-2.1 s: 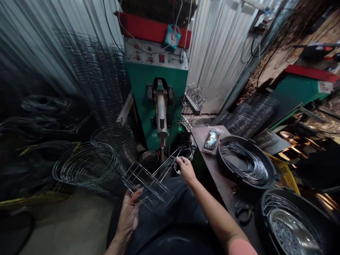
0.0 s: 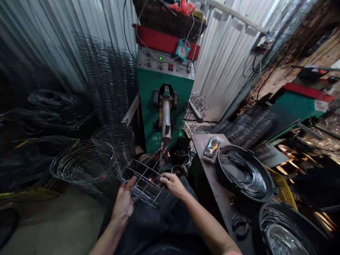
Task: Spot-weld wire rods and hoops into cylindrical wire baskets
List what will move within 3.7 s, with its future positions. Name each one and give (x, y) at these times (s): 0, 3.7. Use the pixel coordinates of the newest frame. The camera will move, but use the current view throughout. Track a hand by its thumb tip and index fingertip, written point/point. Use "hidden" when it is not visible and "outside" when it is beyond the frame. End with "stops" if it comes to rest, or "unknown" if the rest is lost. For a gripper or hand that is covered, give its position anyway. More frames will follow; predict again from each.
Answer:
cylindrical wire basket: (142, 182) (163, 191)
left hand: (134, 179)/(133, 180) (155, 199)/(150, 188)
right hand: (159, 179)/(157, 183) (181, 204)/(172, 209)

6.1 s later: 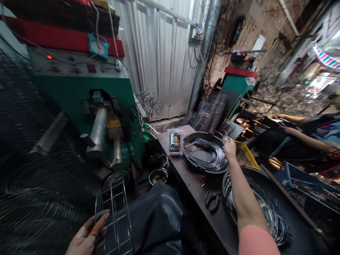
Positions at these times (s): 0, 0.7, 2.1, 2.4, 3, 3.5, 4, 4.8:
cylindrical wire basket: (114, 216) (95, 229) (86, 247) (84, 248) (76, 251) (77, 222) (93, 203) (93, 194)
curved wire rod: (221, 136) (150, 189) (140, 231) (139, 227) (123, 195) (134, 170) (137, 163) (134, 161)
left hand: (108, 222)/(104, 216) (51, 222)/(78, 212) (83, 225)/(88, 224) (82, 231)/(90, 224) (77, 239)/(83, 227) (70, 214)/(72, 212) (89, 191)/(90, 189) (89, 183)/(90, 183)
right hand: (226, 136)/(223, 137) (158, 192)/(154, 191) (102, 233)/(108, 224) (109, 232)/(113, 222) (123, 200)/(124, 198) (138, 170)/(136, 170) (142, 163)/(140, 163) (137, 161)/(135, 162)

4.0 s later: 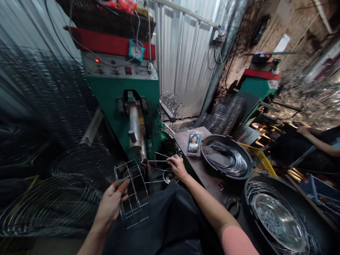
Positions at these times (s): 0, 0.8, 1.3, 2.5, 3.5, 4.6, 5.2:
cylindrical wire basket: (132, 193) (132, 185) (134, 182) (133, 180) (133, 183) (135, 179) (132, 177)
curved wire rod: (164, 161) (161, 159) (159, 159) (157, 156) (170, 157) (159, 162) (154, 161)
left hand: (130, 182)/(128, 181) (130, 176)/(128, 175) (131, 171)/(130, 171) (130, 168)/(130, 170) (132, 169)/(129, 170) (133, 169)/(131, 170) (130, 166)/(129, 167)
right hand: (168, 161)/(166, 161) (164, 160)/(161, 160) (163, 157)/(160, 158) (160, 155)/(157, 157) (186, 161)/(184, 158) (159, 162)/(156, 163) (156, 160)/(154, 161)

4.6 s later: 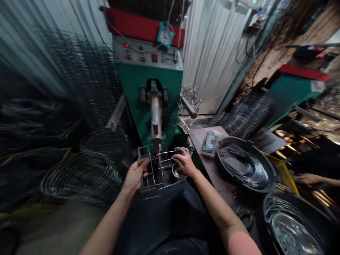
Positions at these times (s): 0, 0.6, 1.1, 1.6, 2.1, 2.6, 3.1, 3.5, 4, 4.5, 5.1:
cylindrical wire basket: (151, 171) (148, 169) (149, 166) (148, 166) (149, 177) (154, 202) (155, 203) (151, 196) (148, 190) (147, 178) (150, 173)
curved wire rod: (175, 158) (170, 156) (170, 152) (170, 150) (173, 156) (185, 168) (192, 187) (180, 185) (172, 173) (169, 160) (169, 153)
left hand: (150, 161)/(148, 161) (148, 158)/(146, 158) (148, 154)/(145, 155) (149, 152)/(145, 153) (148, 161)/(145, 162) (142, 254)/(146, 205) (144, 240)/(140, 227) (145, 203)/(142, 190) (141, 192)/(139, 186) (142, 174)/(141, 173) (145, 166)/(144, 167)
right hand: (175, 158)/(171, 158) (172, 155)/(169, 156) (172, 152)/(169, 153) (171, 150)/(169, 152) (163, 188)/(161, 180) (174, 171)/(168, 175) (182, 161)/(178, 168) (179, 191)/(177, 181) (169, 173)/(170, 174) (167, 159)/(170, 161) (166, 153)/(169, 156)

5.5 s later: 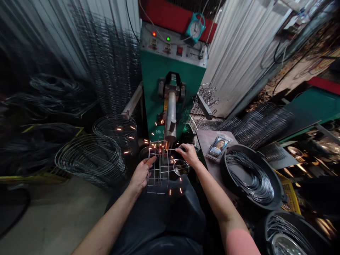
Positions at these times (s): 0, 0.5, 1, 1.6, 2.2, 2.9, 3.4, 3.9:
cylindrical wire basket: (158, 167) (160, 167) (159, 164) (159, 160) (158, 163) (145, 193) (147, 201) (160, 219)
curved wire rod: (178, 149) (181, 156) (178, 154) (178, 148) (178, 150) (189, 141) (189, 142) (186, 174)
left hand: (155, 157)/(154, 159) (158, 159)/(155, 160) (156, 159)/(153, 159) (157, 151)/(155, 152) (154, 156)/(153, 155) (127, 177)/(134, 183) (127, 185)/(133, 190) (116, 184)/(119, 176)
right hand: (175, 149)/(177, 151) (181, 155)/(183, 157) (176, 153)/(179, 155) (175, 146)/(179, 148) (177, 148)/(179, 150) (205, 161)/(204, 161) (209, 162)/(207, 160) (196, 185)/(192, 181)

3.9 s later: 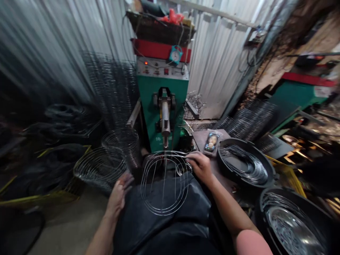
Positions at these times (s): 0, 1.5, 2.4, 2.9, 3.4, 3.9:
cylindrical wire basket: (165, 184) (164, 222) (167, 209) (168, 206) (166, 207) (162, 205)
curved wire rod: (180, 154) (165, 152) (167, 146) stops
left hand: (130, 174)/(131, 170) (157, 156)/(159, 151) (159, 150)/(163, 147) stops
right hand: (188, 160)/(185, 158) (175, 155)/(171, 152) (174, 149)/(171, 148) (173, 148)/(171, 148) (173, 148)/(173, 150) (174, 148)/(174, 150)

